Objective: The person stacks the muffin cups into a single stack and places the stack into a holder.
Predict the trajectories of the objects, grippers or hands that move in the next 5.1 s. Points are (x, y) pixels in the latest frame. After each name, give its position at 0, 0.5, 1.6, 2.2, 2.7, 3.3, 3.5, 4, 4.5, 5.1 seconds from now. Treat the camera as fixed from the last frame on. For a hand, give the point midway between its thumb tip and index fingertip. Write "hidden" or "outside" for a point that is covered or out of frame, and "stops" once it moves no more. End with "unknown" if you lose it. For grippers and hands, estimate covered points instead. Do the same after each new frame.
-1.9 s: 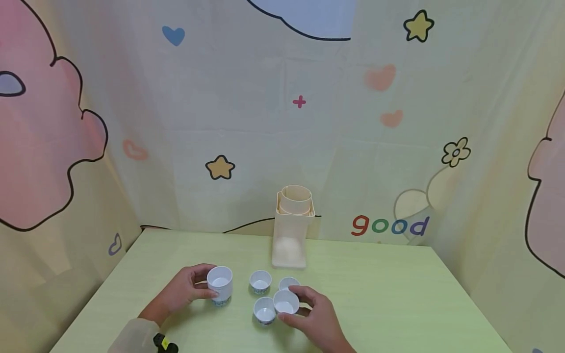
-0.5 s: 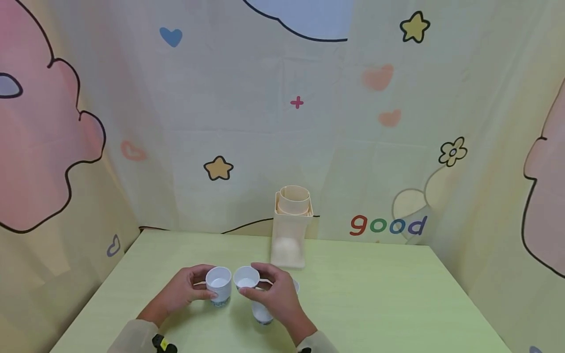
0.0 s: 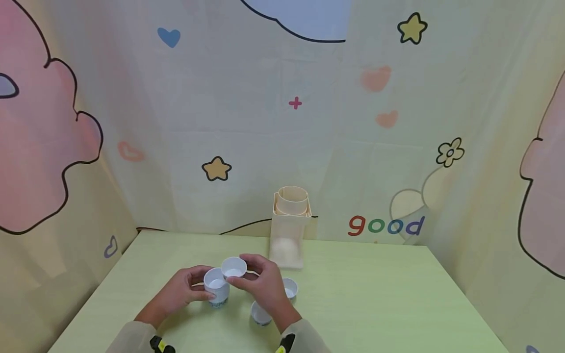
white paper muffin cup: (234, 269) (225, 266) (216, 274) (216, 278) stops
right hand: (240, 261) (232, 257) (223, 265) (224, 268) (225, 269) (225, 270) (226, 270) (245, 270) (271, 267) (285, 271)

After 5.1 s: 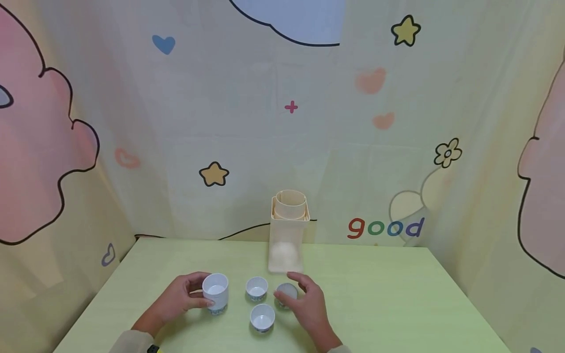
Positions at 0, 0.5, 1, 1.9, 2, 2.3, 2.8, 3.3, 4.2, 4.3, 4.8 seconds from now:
white paper muffin cup: (286, 295) (286, 295) (285, 296) (285, 296) (285, 296) (286, 296) (286, 295) (284, 290) (267, 287) (266, 286) (253, 284)
right hand: (284, 276) (288, 282) (287, 286) (288, 286) (288, 286) (288, 287) (288, 285) (286, 280) (271, 276) (270, 276) (258, 274)

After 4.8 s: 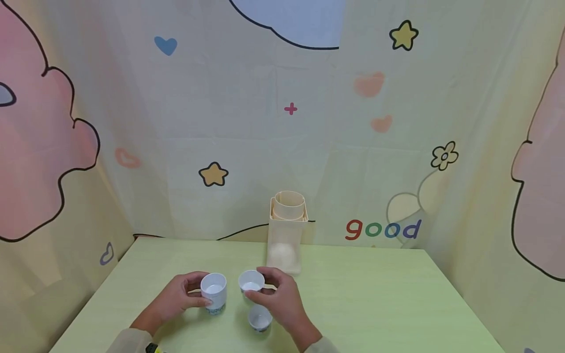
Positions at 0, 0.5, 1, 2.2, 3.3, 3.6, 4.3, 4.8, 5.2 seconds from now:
white paper muffin cup: (252, 282) (242, 277) (230, 272) (213, 278) (213, 283) stops
right hand: (257, 273) (248, 268) (238, 263) (222, 268) (222, 273) (222, 274) (222, 274) (223, 274) (233, 277)

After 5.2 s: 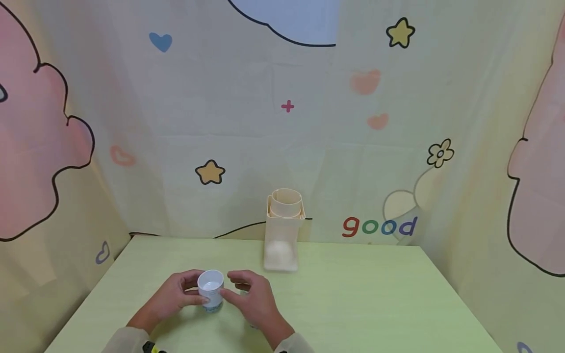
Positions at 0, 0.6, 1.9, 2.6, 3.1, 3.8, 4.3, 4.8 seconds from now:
white paper muffin cup: (254, 318) (254, 318) (257, 315) (258, 314) (258, 312) (250, 298) (240, 289) (228, 280)
right hand: (230, 275) (250, 290) (260, 303) (260, 305) (260, 302) (254, 288) (244, 280) (233, 271)

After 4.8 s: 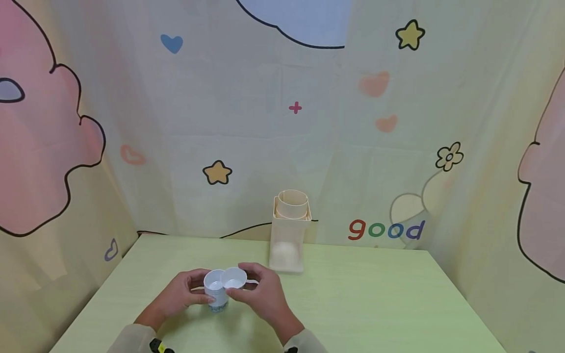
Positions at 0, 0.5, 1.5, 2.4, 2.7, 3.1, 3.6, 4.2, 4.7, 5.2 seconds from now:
white paper muffin cup: (234, 279) (226, 273) (216, 275) (217, 281) stops
right hand: (239, 271) (233, 264) (222, 265) (224, 270) (224, 270) (225, 270) (239, 273) (263, 272) stops

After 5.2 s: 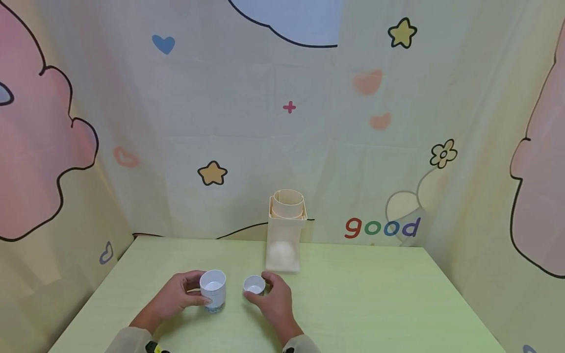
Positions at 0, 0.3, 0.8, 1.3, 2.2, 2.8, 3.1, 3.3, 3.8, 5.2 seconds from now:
white paper muffin cup: (254, 286) (255, 286) (255, 286) (255, 287) (249, 285) (238, 280) (231, 276) (227, 273) (217, 270) (213, 283)
right hand: (258, 276) (258, 277) (258, 278) (258, 278) (252, 276) (243, 271) (237, 267) (233, 264) (224, 262) (222, 271)

